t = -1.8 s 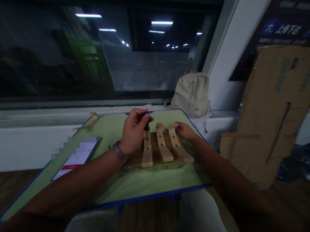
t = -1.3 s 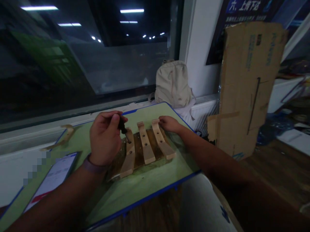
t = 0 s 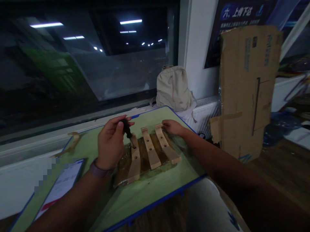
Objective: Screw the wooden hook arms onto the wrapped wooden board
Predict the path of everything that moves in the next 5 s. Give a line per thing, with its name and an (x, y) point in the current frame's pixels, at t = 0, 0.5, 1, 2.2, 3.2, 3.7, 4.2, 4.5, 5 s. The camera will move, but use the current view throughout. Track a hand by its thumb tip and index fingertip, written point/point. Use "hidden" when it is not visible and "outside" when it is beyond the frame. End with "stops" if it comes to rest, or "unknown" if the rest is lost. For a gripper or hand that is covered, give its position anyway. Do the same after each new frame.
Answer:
left hand: (125, 122)/(125, 118) (125, 122)/(124, 118) (127, 124)/(126, 117) (129, 124)/(131, 117) (128, 124)/(128, 118) (129, 127)/(127, 118) (128, 126)/(127, 118) stops

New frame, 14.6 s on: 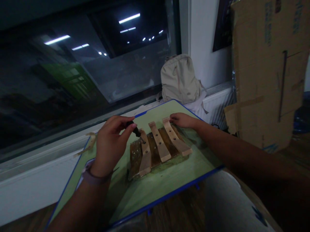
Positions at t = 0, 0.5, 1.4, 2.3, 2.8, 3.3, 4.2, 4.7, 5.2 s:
black-handled screwdriver: (137, 131) (136, 130) (136, 129) (135, 129) (136, 130) (161, 146) (176, 126) (168, 124) (161, 135)
left hand: (136, 124)/(135, 119) (135, 123)/(135, 116) (135, 124)/(135, 115) (133, 123)/(134, 115) (135, 124)/(135, 116) (141, 128)/(144, 120) (153, 134)/(153, 132) (155, 134)/(156, 132) (163, 141)/(163, 134)
right hand: (168, 120)/(171, 124) (168, 120)/(171, 124) (168, 120)/(171, 124) (168, 120)/(171, 124) (168, 120)/(171, 124) (167, 120)/(171, 124) (173, 121)/(176, 120) (167, 113)/(174, 114) (158, 126)/(168, 127)

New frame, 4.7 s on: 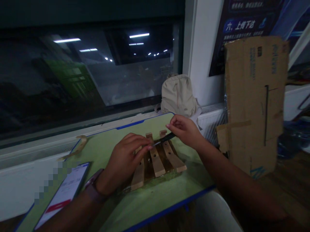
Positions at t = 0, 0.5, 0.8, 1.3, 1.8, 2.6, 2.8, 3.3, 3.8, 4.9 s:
black-handled screwdriver: (166, 138) (158, 148) (142, 135) (128, 138) (128, 141) (127, 142) (126, 141) (126, 143) (122, 143) (128, 145)
left hand: (151, 146)/(152, 144) (159, 154)/(159, 147) (146, 143)/(144, 125) (136, 137)/(137, 126) (136, 138)/(137, 128) (134, 134)/(134, 125) (132, 133)/(134, 125) (133, 134)/(136, 125) (131, 132)/(134, 128) (136, 134)/(131, 132)
right hand: (165, 126)/(172, 128) (156, 139)/(165, 140) (173, 122)/(169, 129) (177, 115)/(175, 123) (176, 116)/(175, 124) (174, 117)/(174, 125) (174, 118)/(174, 125) (172, 120)/(173, 127) (170, 122)/(172, 129) (168, 130)/(173, 135)

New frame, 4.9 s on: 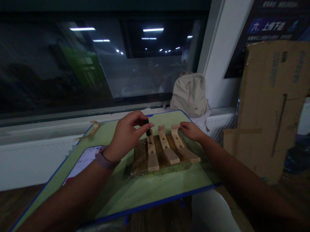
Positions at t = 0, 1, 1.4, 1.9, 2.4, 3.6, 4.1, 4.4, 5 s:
left hand: (153, 124)/(148, 121) (152, 122)/(153, 119) (153, 122)/(152, 119) (152, 123)/(152, 119) (150, 121)/(152, 115) (152, 122)/(150, 121) (150, 121)/(152, 117) (155, 124)/(153, 122) (148, 121)/(155, 115)

